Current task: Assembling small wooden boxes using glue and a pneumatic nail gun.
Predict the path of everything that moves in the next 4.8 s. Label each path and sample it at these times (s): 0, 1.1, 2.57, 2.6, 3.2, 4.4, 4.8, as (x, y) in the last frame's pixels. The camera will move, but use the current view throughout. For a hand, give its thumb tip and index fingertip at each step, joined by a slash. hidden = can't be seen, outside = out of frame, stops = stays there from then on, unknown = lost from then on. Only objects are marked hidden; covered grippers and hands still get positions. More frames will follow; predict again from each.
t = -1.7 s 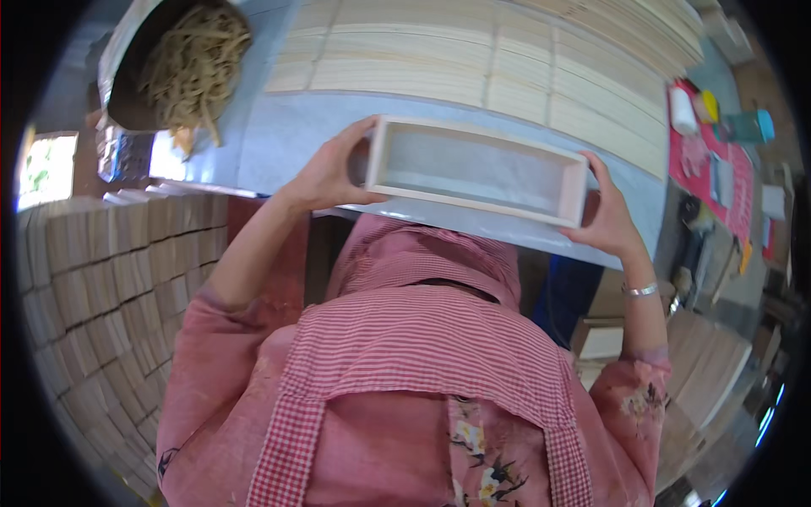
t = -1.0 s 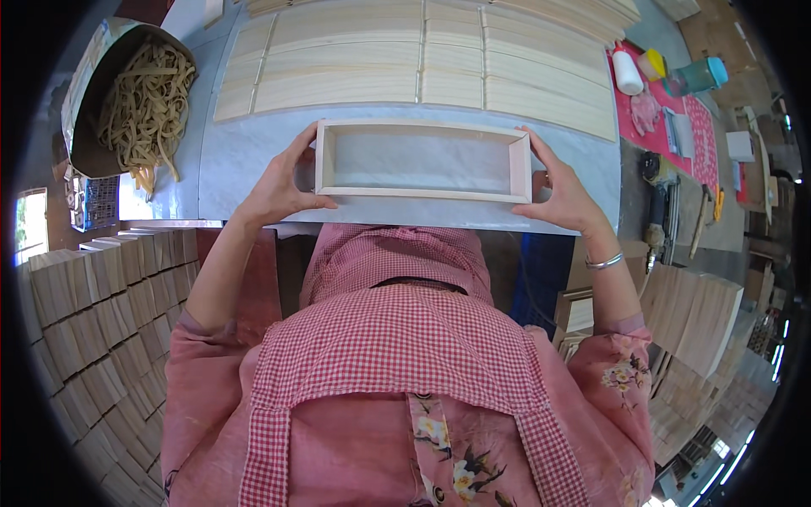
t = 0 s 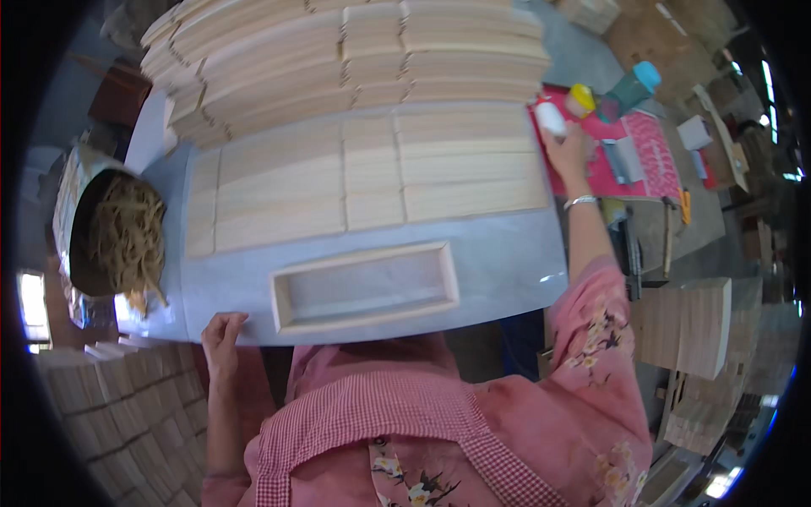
rectangular wooden box frame: (365, 286) (378, 259) (366, 266) (369, 265) (374, 267) (380, 259) (381, 260)
white glue bottle with red nozzle: (550, 119) (341, 343) (366, 290) (373, 289) (473, 287) (443, 347) (351, 340)
left hand: (243, 318)/(244, 313) (309, 325)/(287, 292) stops
right hand: (544, 130)/(564, 125) (365, 347)/(371, 302) (374, 300)/(383, 264) (380, 300)/(391, 264) (472, 299)/(501, 269) (442, 360)/(471, 327) (350, 362)/(359, 324)

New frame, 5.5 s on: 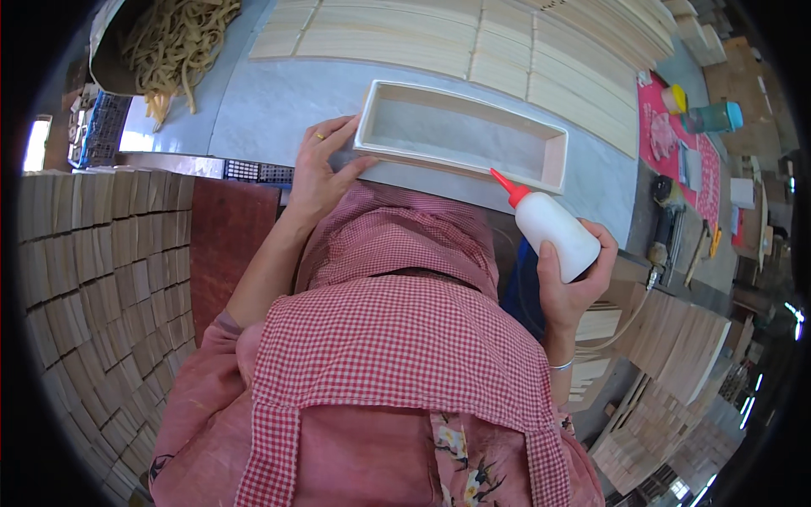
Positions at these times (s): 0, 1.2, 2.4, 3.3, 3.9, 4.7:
rectangular wooden box frame: (461, 134) (455, 143) (415, 115) (425, 122) (458, 134) (465, 137)
white glue bottle with red nozzle: (554, 233) (666, 151) (650, 103) stops
wide thin wooden panel: hidden hidden (580, 368) (568, 382) (567, 155) (463, 138)
left hand: (369, 163)/(363, 118) (348, 173)/(344, 131) (309, 130)/(302, 107) (309, 146)/(304, 108) (357, 158)/(350, 133) (358, 154)/(353, 139)
right hand: (542, 247)/(584, 223) (654, 160)/(669, 172) (576, 318)/(571, 338) (548, 359)/(544, 372) (594, 264)/(623, 231) (543, 188)/(541, 141)

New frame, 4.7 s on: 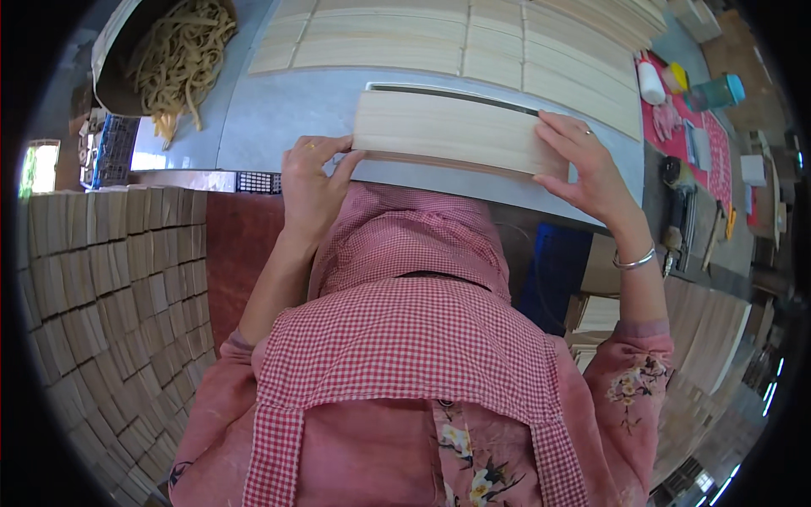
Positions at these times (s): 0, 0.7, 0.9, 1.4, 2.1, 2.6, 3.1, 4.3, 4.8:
narrow wooden strip: (592, 378) (592, 378) (592, 378) (592, 378) (592, 378) (597, 383) (596, 385) (644, 411) (719, 192)
bunch of narrow wooden strips: (588, 390) (588, 390) (588, 390) (588, 390) (588, 390) (594, 388) (592, 386) (639, 412) (719, 189)
left hand: (358, 157)/(353, 142) (350, 158)/(344, 150) (344, 161)/(339, 152) (299, 126)/(293, 122) (231, 95)/(226, 125) (261, 62)/(252, 92) (268, 55)/(257, 84) (224, 166)/(242, 193) (222, 233)/(244, 251)
right hand: (546, 176)/(538, 128) (562, 191)/(565, 186) (563, 191)/(564, 193) (592, 227)/(597, 225) (567, 379)/(560, 391) (566, 374)/(560, 382) (572, 374)/(568, 379) (610, 389)/(611, 395) (699, 214)/(700, 223)

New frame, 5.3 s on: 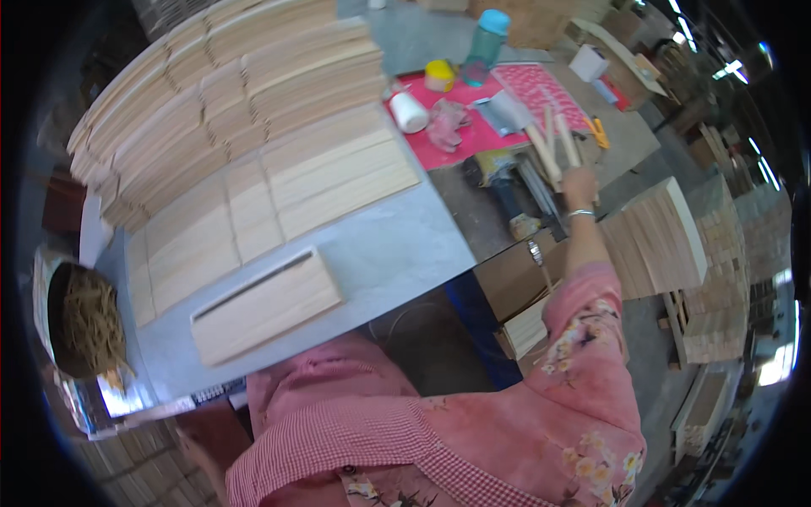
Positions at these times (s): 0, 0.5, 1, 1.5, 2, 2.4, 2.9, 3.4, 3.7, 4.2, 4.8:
narrow wooden strip: (568, 142) (230, 312) (234, 285) (241, 288) (241, 285) (245, 286) (239, 293) (237, 293) (250, 285) (250, 288) (258, 275)
left hand: (179, 427)/(194, 429) (210, 335)/(197, 306) (190, 316)/(188, 307) (196, 315)/(195, 307) (193, 312)/(195, 306) (196, 314)/(198, 309) (193, 328)/(197, 323) (191, 331)/(197, 327) (219, 323)/(196, 302) (316, 323)/(294, 294) (314, 325)/(292, 296)
right hand: (567, 168)/(574, 175) (291, 283)/(282, 280) (318, 237)/(310, 234) (323, 240)/(315, 236) (323, 232)/(318, 229) (329, 234)/(326, 231) (339, 252)/(337, 246) (334, 262)/(332, 256) (333, 265)/(330, 255) (334, 267)/(332, 265) (328, 271)/(323, 260)

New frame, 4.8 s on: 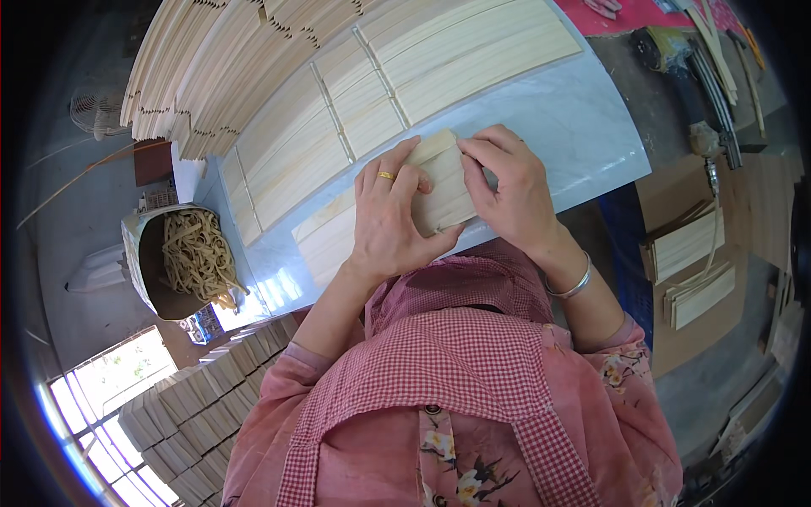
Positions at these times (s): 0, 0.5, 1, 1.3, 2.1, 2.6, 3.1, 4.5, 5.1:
wide thin wooden panel: (389, 214) (391, 217) (392, 216) (392, 216) (395, 215) (402, 218) (404, 219) stops
yellow pneumatic nail gun: (683, 82) (683, 82) (683, 82) (683, 82) (674, 64) (691, 78) (550, 266) (509, 199) (464, 137)
left hand: (451, 226)/(424, 193) (453, 223)/(429, 169) (451, 223)/(430, 165) (455, 220)/(431, 166) (462, 211)/(432, 159) (471, 204)/(443, 155) (471, 197)/(443, 153) (471, 203)/(441, 163) (475, 209)/(443, 160)
right hand: (473, 161)/(466, 147) (491, 185)/(485, 175) (501, 211)/(505, 216) (502, 213)/(507, 220) (670, 73)/(687, 55) (689, 86)/(701, 90) (571, 283)/(584, 252) (539, 225)/(554, 216) (509, 167)/(530, 160)

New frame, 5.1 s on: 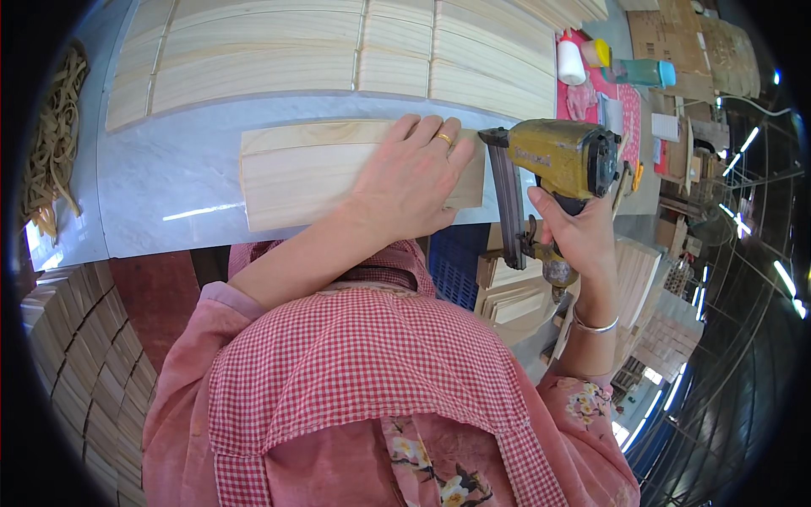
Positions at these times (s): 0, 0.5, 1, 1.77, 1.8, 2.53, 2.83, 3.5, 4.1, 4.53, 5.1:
rectangular wooden box frame: (361, 172) (359, 172) (395, 160) (430, 162) (428, 162) (418, 171) (415, 173) (402, 170) (401, 169) (398, 164) (405, 161)
wide thin wooden panel: (361, 181) (360, 181) (398, 167) (430, 167) (428, 168) (421, 176) (418, 176) (409, 171) stops
narrow wooden strip: (360, 132) (356, 131) (400, 122) (436, 124) (434, 124) (421, 131) (419, 134) (407, 134) (401, 132) (395, 126) (394, 123)
yellow pneumatic nail gun: (554, 172) (554, 166) (552, 245) (527, 251) (527, 251) (426, 281) (429, 276) (446, 261) (409, 227) (412, 210) (414, 150)
left hand: (449, 198)/(456, 149) (433, 199)/(444, 145) (338, 189)/(354, 136) (366, 184)/(375, 141) (366, 185)/(376, 140) (349, 200)/(352, 145) (352, 200)/(353, 143) (351, 209)/(349, 114) (353, 206)/(341, 102) (308, 170)/(282, 117) (349, 140)/(330, 130)
right hand: (534, 193)/(542, 194) (540, 190)/(546, 187) (535, 248)/(543, 243) (516, 257)/(524, 251) (516, 257)/(524, 250) (441, 290)/(452, 262) (438, 292)/(449, 264) (445, 285)/(462, 254) (427, 255)/(443, 226) (435, 239)/(452, 225) (441, 192)/(456, 174)

